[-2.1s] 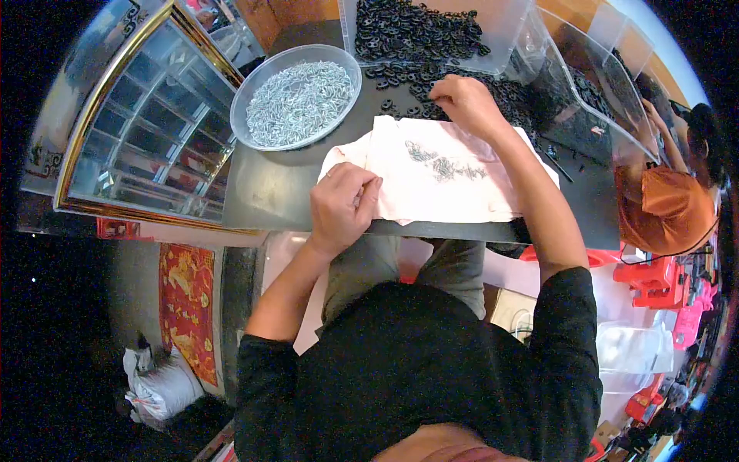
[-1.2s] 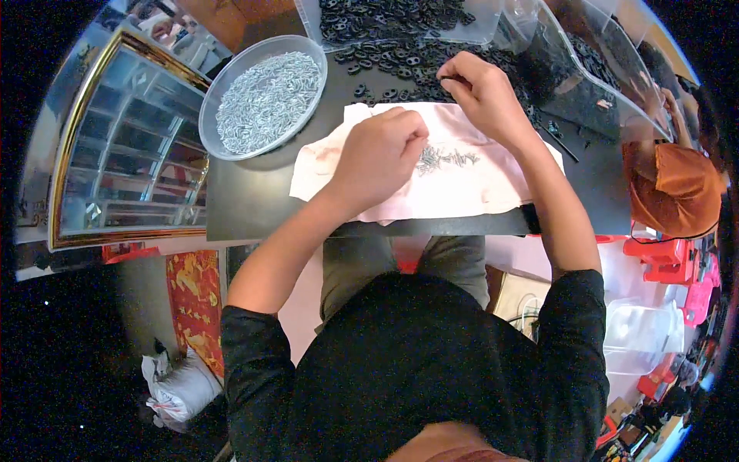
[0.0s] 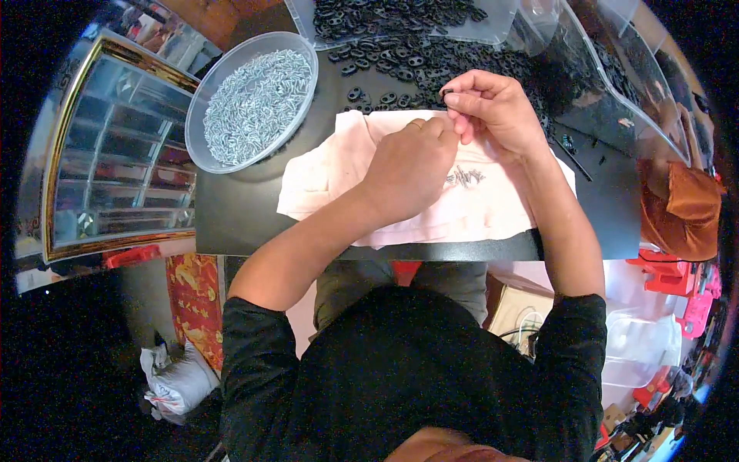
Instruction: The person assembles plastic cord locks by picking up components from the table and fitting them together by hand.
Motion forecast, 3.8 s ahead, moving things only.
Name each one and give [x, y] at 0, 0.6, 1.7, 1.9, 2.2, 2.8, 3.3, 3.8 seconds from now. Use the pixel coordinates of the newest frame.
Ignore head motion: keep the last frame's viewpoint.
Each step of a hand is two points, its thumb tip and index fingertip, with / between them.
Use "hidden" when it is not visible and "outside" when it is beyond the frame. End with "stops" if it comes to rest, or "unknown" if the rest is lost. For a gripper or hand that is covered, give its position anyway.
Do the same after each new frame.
black plastic cord lock plunger: [446, 92] [445, 90] [437, 100] [450, 86] [470, 69] [465, 70] [458, 78] [455, 81]
small silver metal spring: hidden [425, 103] [429, 98] [446, 85] [465, 67] [458, 69] [449, 80] [449, 81]
black oval cord lock housing: hidden hidden hidden hidden hidden [418, 68] [422, 76] [431, 87]
left hand: [444, 159]/[444, 143] [422, 101]/[425, 100] [422, 93]/[423, 93] [417, 86]/[419, 77] [389, 73]/[393, 68] [419, 78]/[413, 72] [416, 82]/[422, 73] [417, 84]/[425, 75]
right hand: [449, 95]/[445, 94] [448, 92]/[445, 95] [442, 88]/[438, 105] [458, 78]/[450, 84] [479, 64]/[467, 63] [470, 70]/[460, 62] [466, 79]/[453, 71] [463, 82]/[453, 74]

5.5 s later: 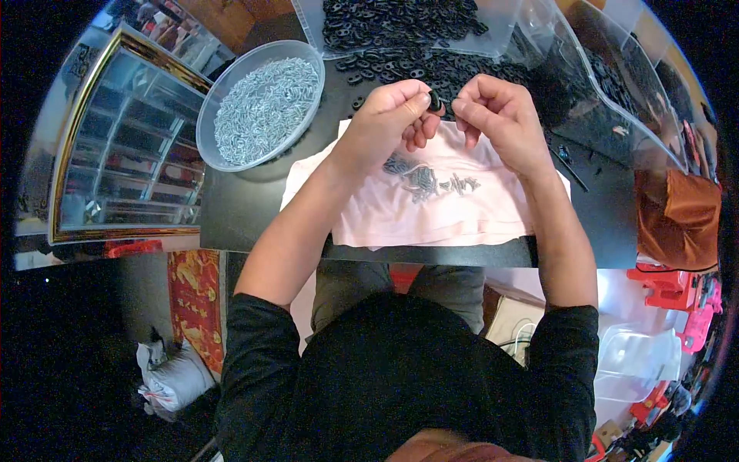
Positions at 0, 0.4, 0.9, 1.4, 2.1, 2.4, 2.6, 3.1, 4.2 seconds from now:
black oval cord lock housing: [433, 102] [436, 104] [439, 105] [437, 105] [443, 115] [494, 78] [629, 57] hidden hidden
black plastic cord lock plunger: hidden hidden hidden hidden hidden hidden hidden [455, 97] [472, 103]
left hand: [429, 92]/[437, 111] [432, 99]/[431, 120] [438, 110]/[433, 121] [435, 113]/[430, 127] [442, 115]/[436, 135] [440, 109]/[441, 121] [428, 99]/[427, 106] [418, 100]/[414, 101] [446, 135]/[441, 140]
right hand: [456, 103]/[462, 112] [453, 107]/[463, 117] [452, 105]/[459, 115] [450, 110]/[444, 104] [446, 117]/[439, 106] [508, 85]/[501, 67] [637, 66]/[639, 50] [466, 99]/[462, 90] [476, 102]/[474, 105]

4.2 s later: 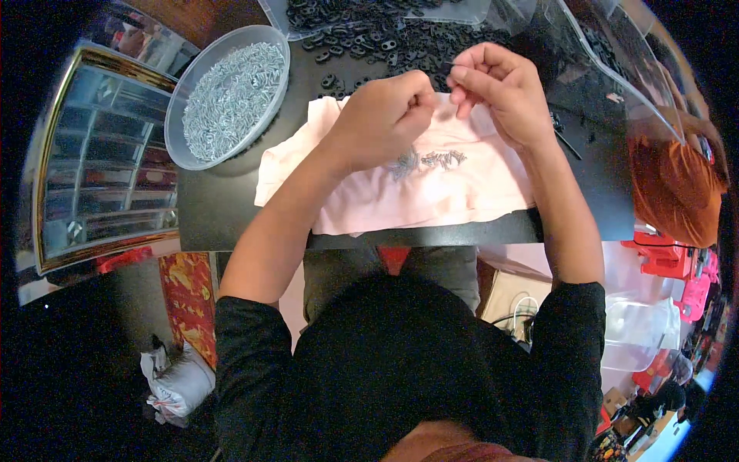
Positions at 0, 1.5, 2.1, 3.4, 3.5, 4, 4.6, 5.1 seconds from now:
black plastic cord lock plunger: [451, 70] [430, 81] [467, 55] [469, 51] [469, 51] [458, 60] [437, 77] [437, 80]
small silver metal spring: hidden [426, 80] [459, 56] [462, 52] [462, 52] [448, 62] [429, 78] [431, 82]
black oval cord lock housing: hidden hidden hidden [403, 105] [403, 105] [409, 88] [415, 79] [420, 83]
left hand: [425, 107]/[420, 112] [422, 82]/[422, 85] [345, 39]/[354, 38] [398, 93]/[399, 91] [398, 95]/[398, 94] [406, 95]/[403, 91] [404, 81]/[408, 86] [410, 82]/[412, 86]
right hand: [457, 69]/[454, 72] [435, 79]/[437, 85] [474, 51]/[466, 51] [474, 49]/[466, 41] [474, 49]/[466, 41] [464, 55]/[459, 60] [443, 74]/[445, 86] [441, 75]/[447, 87]

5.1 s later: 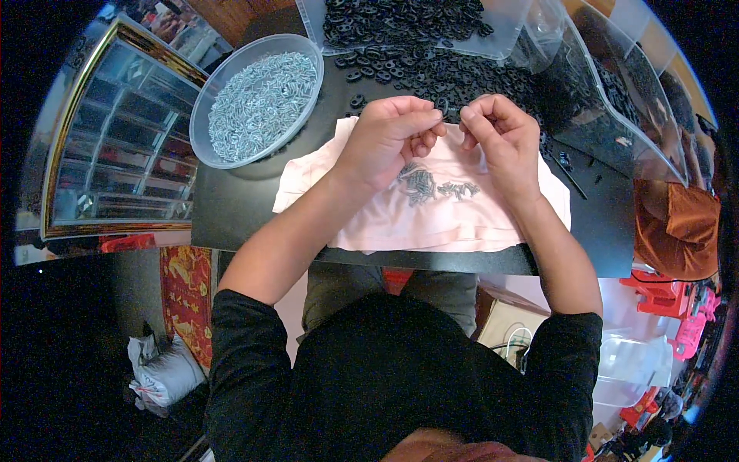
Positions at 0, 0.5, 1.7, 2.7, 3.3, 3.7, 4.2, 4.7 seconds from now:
black oval cord lock housing: [445, 114] [445, 114] [447, 129] [443, 150] [650, 83] hidden hidden hidden
black plastic cord lock plunger: hidden hidden hidden hidden hidden hidden [436, 105] [443, 122]
left hand: [435, 112]/[436, 116] [441, 116]/[437, 120] [438, 138]/[430, 142] [436, 156]/[432, 157] [432, 125]/[432, 123] [399, 104]/[398, 104] [403, 100]/[401, 99] [433, 117]/[432, 108]
right hand: [464, 109]/[468, 121] [458, 112]/[463, 121] [452, 143]/[442, 118] [441, 160]/[436, 141] [649, 94]/[654, 73] [558, 107]/[556, 88] [443, 109]/[438, 96] [450, 117]/[444, 119]

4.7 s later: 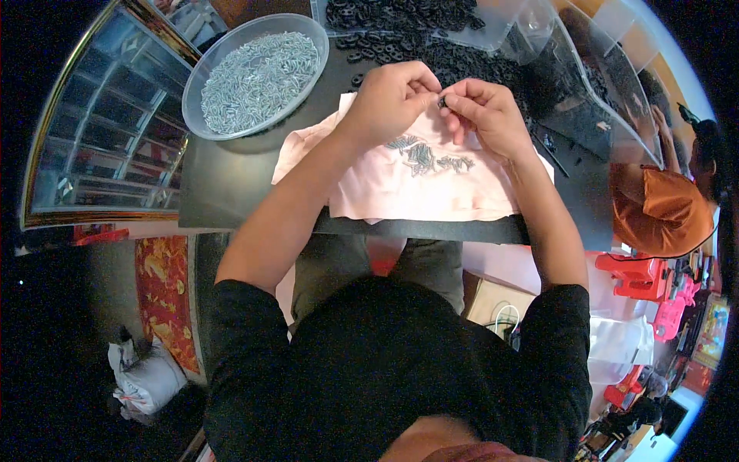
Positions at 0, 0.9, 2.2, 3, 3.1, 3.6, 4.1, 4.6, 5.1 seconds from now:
black plastic cord lock plunger: [443, 102] [468, 88] [457, 101] [453, 97] [453, 98] [467, 91] stops
small silver metal spring: hidden hidden [451, 104] [448, 95] [448, 96] [460, 91] stops
black oval cord lock housing: hidden hidden hidden hidden hidden hidden hidden [418, 71] [440, 86]
left hand: [434, 97]/[433, 89] [443, 160]/[440, 151] [447, 103]/[445, 110] [440, 90]/[441, 112] [442, 90]/[441, 111] [415, 68]/[415, 76] [358, 58]/[359, 49] [415, 72]/[418, 66] [434, 84]/[438, 79]
right hand: [450, 98]/[444, 99] [470, 92]/[464, 82] [461, 99]/[460, 105] [458, 93]/[459, 98] [458, 93]/[457, 97] [471, 86]/[466, 92] stops

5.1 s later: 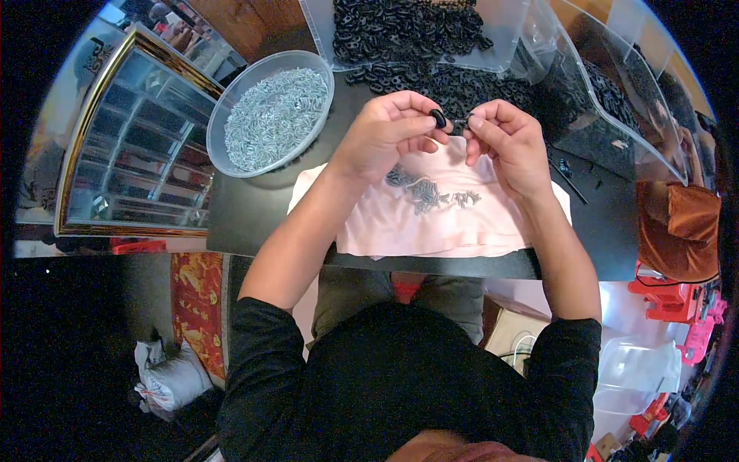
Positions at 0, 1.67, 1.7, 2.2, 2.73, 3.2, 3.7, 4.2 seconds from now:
black oval cord lock housing: [438, 119] [437, 123] [437, 121] [440, 120] [447, 121] [450, 129] [450, 148] [613, 86]
left hand: [430, 117]/[437, 110] [430, 124]/[432, 107] [430, 123]/[430, 107] [436, 120]/[434, 110] [443, 124]/[445, 112] [443, 133]/[437, 107] [441, 149]/[438, 123] [414, 123]/[412, 120]
right hand: [474, 117]/[470, 119] [465, 121]/[462, 124] [463, 122]/[460, 125] [462, 122]/[460, 125] [460, 122]/[459, 126] [455, 138]/[447, 121] [452, 157]/[443, 142] [608, 89]/[610, 61]

